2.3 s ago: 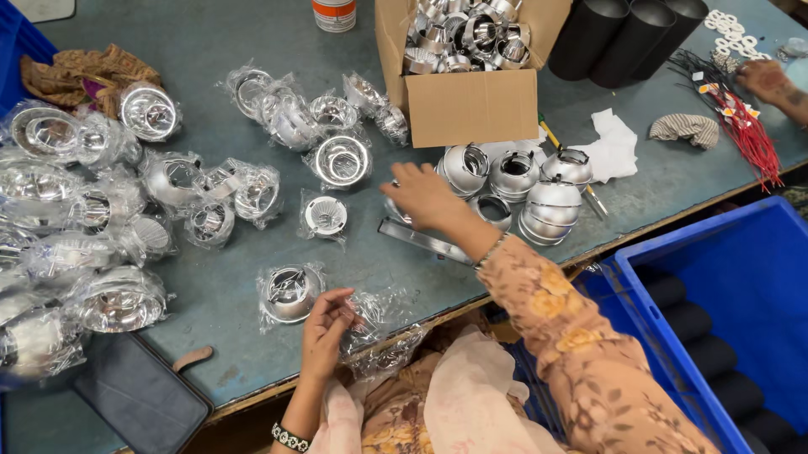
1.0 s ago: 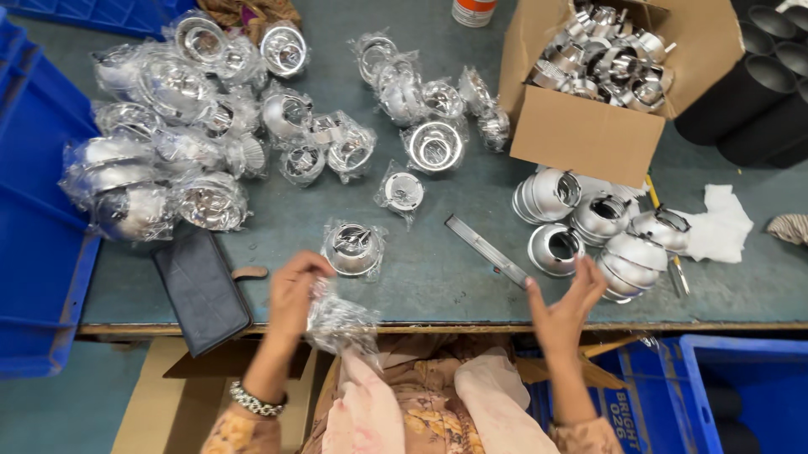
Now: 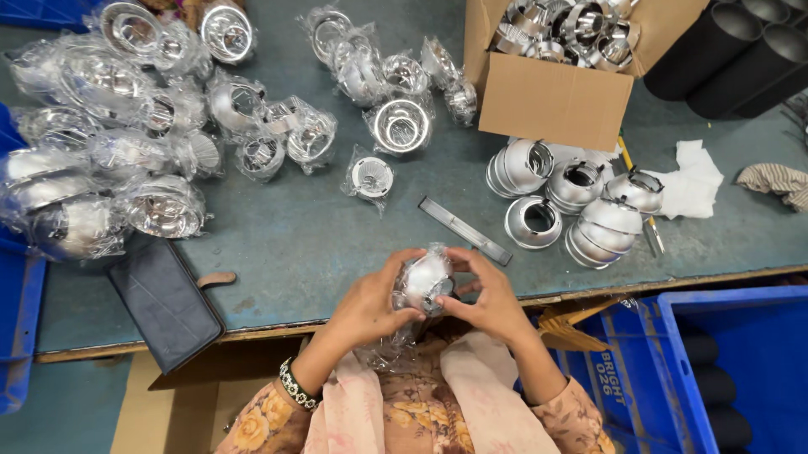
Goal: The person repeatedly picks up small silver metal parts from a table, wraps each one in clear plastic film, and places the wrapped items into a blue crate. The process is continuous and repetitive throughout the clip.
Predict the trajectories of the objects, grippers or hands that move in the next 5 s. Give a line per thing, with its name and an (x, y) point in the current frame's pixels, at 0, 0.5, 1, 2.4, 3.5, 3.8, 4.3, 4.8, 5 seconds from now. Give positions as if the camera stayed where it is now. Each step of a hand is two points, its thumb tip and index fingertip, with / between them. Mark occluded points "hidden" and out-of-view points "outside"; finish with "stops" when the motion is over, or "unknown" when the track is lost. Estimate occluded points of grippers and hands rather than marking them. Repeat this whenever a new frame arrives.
silver dome shell: (425, 280) (429, 291) (448, 295) (378, 323) (413, 289) (417, 285) (401, 284) (416, 303) (401, 296)
bunch of clear plastic wrappers: (389, 346) (394, 353) (428, 364) (357, 406) (397, 368) (412, 360) (405, 355) (384, 375) (383, 368)
left hand: (422, 318)/(417, 249) (431, 325)/(426, 258) (458, 334)/(452, 268) (384, 364)/(365, 300) (400, 327)/(398, 318) (405, 318)/(408, 306) (389, 318)/(388, 306) (377, 312)/(385, 292) (368, 306)/(380, 297)
right hand: (438, 302)/(444, 250) (450, 299)/(451, 266) (466, 317)/(473, 275) (398, 321)/(391, 298) (464, 274)/(451, 262) (449, 294)/(452, 295) (448, 286)/(446, 292) (438, 298)/(439, 284) (453, 323)/(460, 282)

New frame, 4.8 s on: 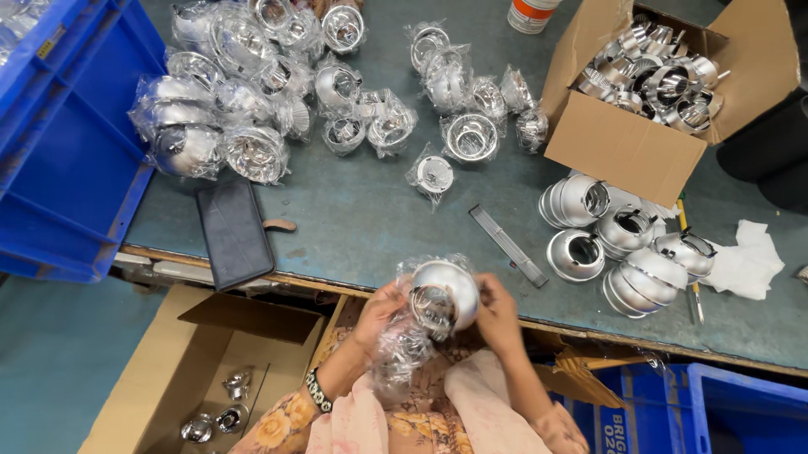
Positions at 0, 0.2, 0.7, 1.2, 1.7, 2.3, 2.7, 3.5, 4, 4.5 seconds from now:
silver dome shell: (443, 295) (431, 284) (500, 284) (575, 246) stops
silver dome shell: (470, 137) (470, 137) (470, 137) (470, 137) (470, 137) (470, 137) (471, 131) (457, 276) (451, 282) (440, 271)
bunch of clear plastic wrappers: (400, 351) (401, 344) (405, 309) (375, 288) (377, 283) (372, 286) (373, 287) (417, 348) (413, 348) (407, 343)
left hand: (408, 292)/(419, 276) (401, 283)/(413, 279) (393, 269)/(402, 263) (345, 246)/(365, 235) (368, 242)/(357, 254) (366, 246)/(356, 254) (363, 257)/(360, 235) (454, 298)/(441, 266) (446, 297)/(429, 269) (443, 287)/(418, 245)
right hand: (467, 293)/(469, 281) (479, 310)/(495, 272) (527, 283)/(530, 268) (587, 237)/(603, 228) (543, 282)/(551, 255) (455, 284)/(446, 254) (476, 157)/(470, 145) (469, 294)/(478, 255) (453, 297)/(458, 275) (465, 291)/(468, 262)

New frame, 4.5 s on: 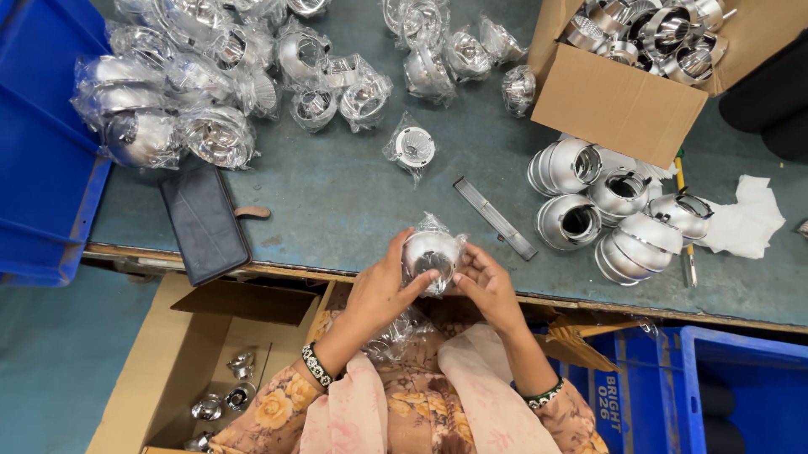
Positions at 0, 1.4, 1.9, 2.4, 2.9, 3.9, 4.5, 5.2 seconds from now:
silver dome shell: (431, 257) (433, 262) (415, 245) (412, 244) (398, 220) (448, 279) (443, 254) (454, 260)
bunch of clear plastic wrappers: (398, 335) (381, 327) (375, 325) (379, 314) (386, 295) (398, 344) (409, 318) (408, 315)
left hand: (433, 275)/(405, 231) (429, 269)/(415, 229) (410, 252)/(394, 216) (399, 233)/(394, 219) (377, 211)/(382, 213) (428, 253)/(446, 261) (427, 240)/(428, 223) (429, 244)/(426, 238)
right hand: (458, 276)/(460, 244) (442, 275)/(447, 253) (427, 265)/(431, 277) (416, 280)/(421, 292) (430, 296)/(438, 304) (475, 236)/(453, 245) (471, 263)/(468, 272) (466, 285)/(481, 260)

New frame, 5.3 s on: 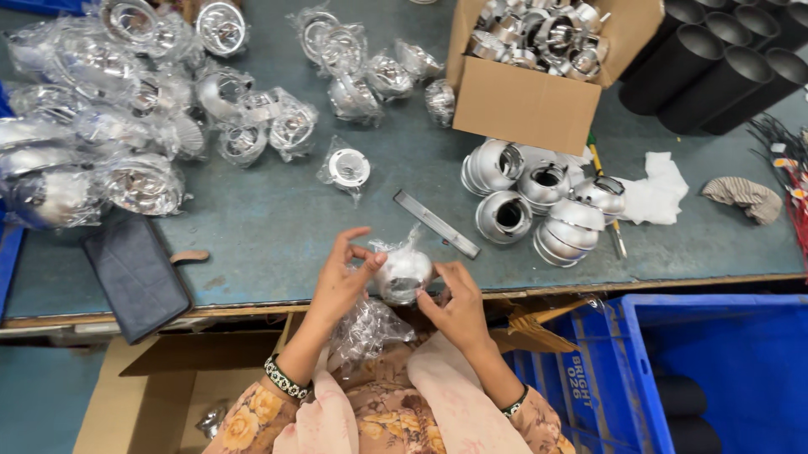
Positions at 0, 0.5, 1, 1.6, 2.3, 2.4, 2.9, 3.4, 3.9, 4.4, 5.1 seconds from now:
silver dome shell: (404, 275) (521, 281) (562, 171) (541, 182) stops
bunch of clear plastic wrappers: (367, 330) (410, 285) (368, 273) (363, 266) (429, 282) (474, 298) (602, 304) (573, 300) hidden hidden hidden
left hand: (380, 258)/(369, 234) (376, 243)/(386, 246) (342, 233)/(343, 236) (333, 220)/(337, 219) (404, 255)/(426, 252) (456, 266)/(472, 260) (481, 351)/(483, 343) (455, 362)/(455, 350) (421, 354)/(424, 345) (421, 348)/(421, 339) (596, 311)/(588, 306)
right hand: (419, 294)/(430, 267) (545, 294)/(534, 298) (584, 168)/(593, 162) (521, 196)/(503, 198) (425, 299)/(436, 266) (468, 308)/(481, 289) (601, 304)/(620, 314) (536, 291)/(561, 273) (512, 269)/(530, 256) (509, 271)/(524, 260) (515, 297)/(526, 284)

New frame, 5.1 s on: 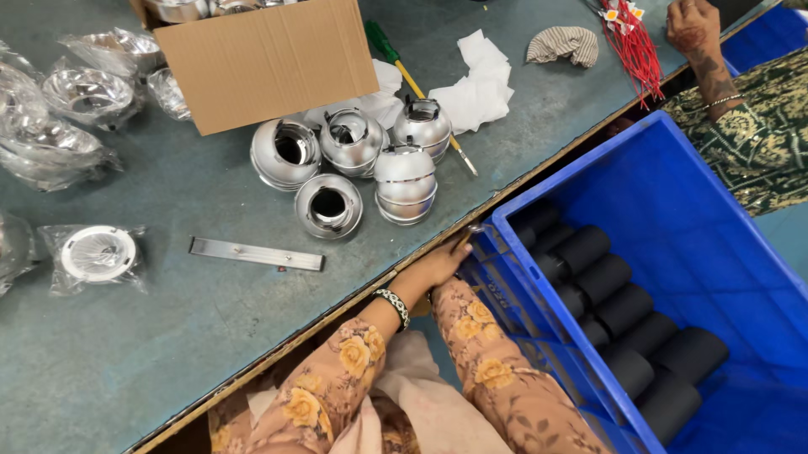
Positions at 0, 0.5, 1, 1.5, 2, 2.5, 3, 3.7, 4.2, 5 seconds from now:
small ribbed silver reflector: (97, 253) (97, 253) (97, 253) (97, 253) (97, 253) (97, 253) (196, 314) (178, 335) (189, 327) (196, 406)
small clear plastic wrapper: (95, 256) (95, 256) (95, 256) (95, 256) (95, 256) (95, 256) (193, 315) (174, 336) (187, 327) (197, 399)
left hand: (474, 243)/(469, 234) (418, 245)/(413, 239) (407, 266)/(408, 257) (410, 276)/(415, 258) (392, 340)/(393, 309) (57, 367)/outside (150, 353)/(163, 335) (145, 375)/(151, 345) (108, 370)/(137, 344) outside/(109, 424)
right hand: (405, 255)/(411, 235) (427, 263)/(429, 244) (418, 246)/(419, 230) (425, 236)/(426, 218) (450, 261)/(450, 248) (371, 332)/(362, 321) (200, 367)/(202, 298) (150, 358)/(132, 327) (178, 365)/(146, 326) outside/(188, 441)

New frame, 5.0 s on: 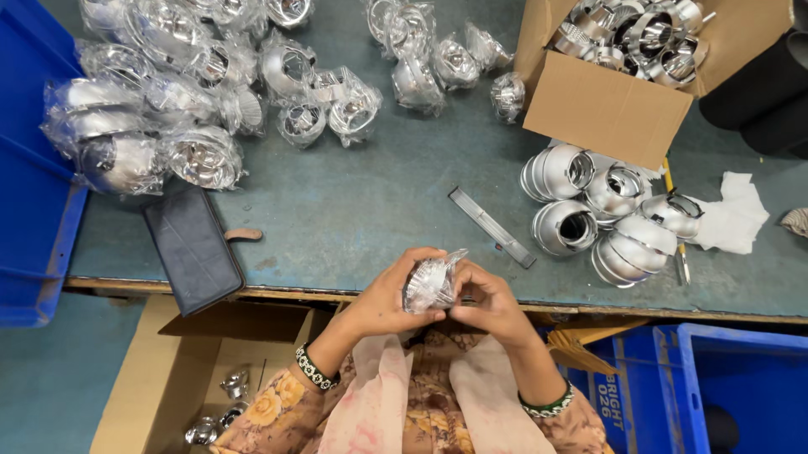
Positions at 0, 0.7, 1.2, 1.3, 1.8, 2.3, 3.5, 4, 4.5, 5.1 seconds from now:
small ribbed silver reflector: (429, 285) (427, 296) (432, 290) (437, 291) (446, 280) (424, 274) (424, 308) (399, 222) (387, 238) (492, 178)
small clear plastic wrapper: (433, 281) (428, 292) (438, 287) (442, 288) (452, 274) (432, 270) (465, 306) (435, 237) (351, 226) (375, 272)
left hand: (440, 318)/(441, 251) (442, 326)/(435, 265) (459, 325)/(445, 266) (462, 326)/(447, 265) (481, 314)/(455, 253) (439, 303)/(429, 250) (383, 281)/(383, 284) (352, 215)/(356, 214) (347, 221)/(347, 222) (320, 229)/(322, 227)
right hand: (451, 308)/(458, 297) (433, 306)/(435, 298) (466, 293)/(465, 291) (471, 292)/(470, 290) (483, 271)/(481, 271) (457, 277)/(456, 274) (500, 305)/(500, 305) (474, 244)/(476, 237) (398, 256)/(406, 221) (490, 183)/(506, 160)

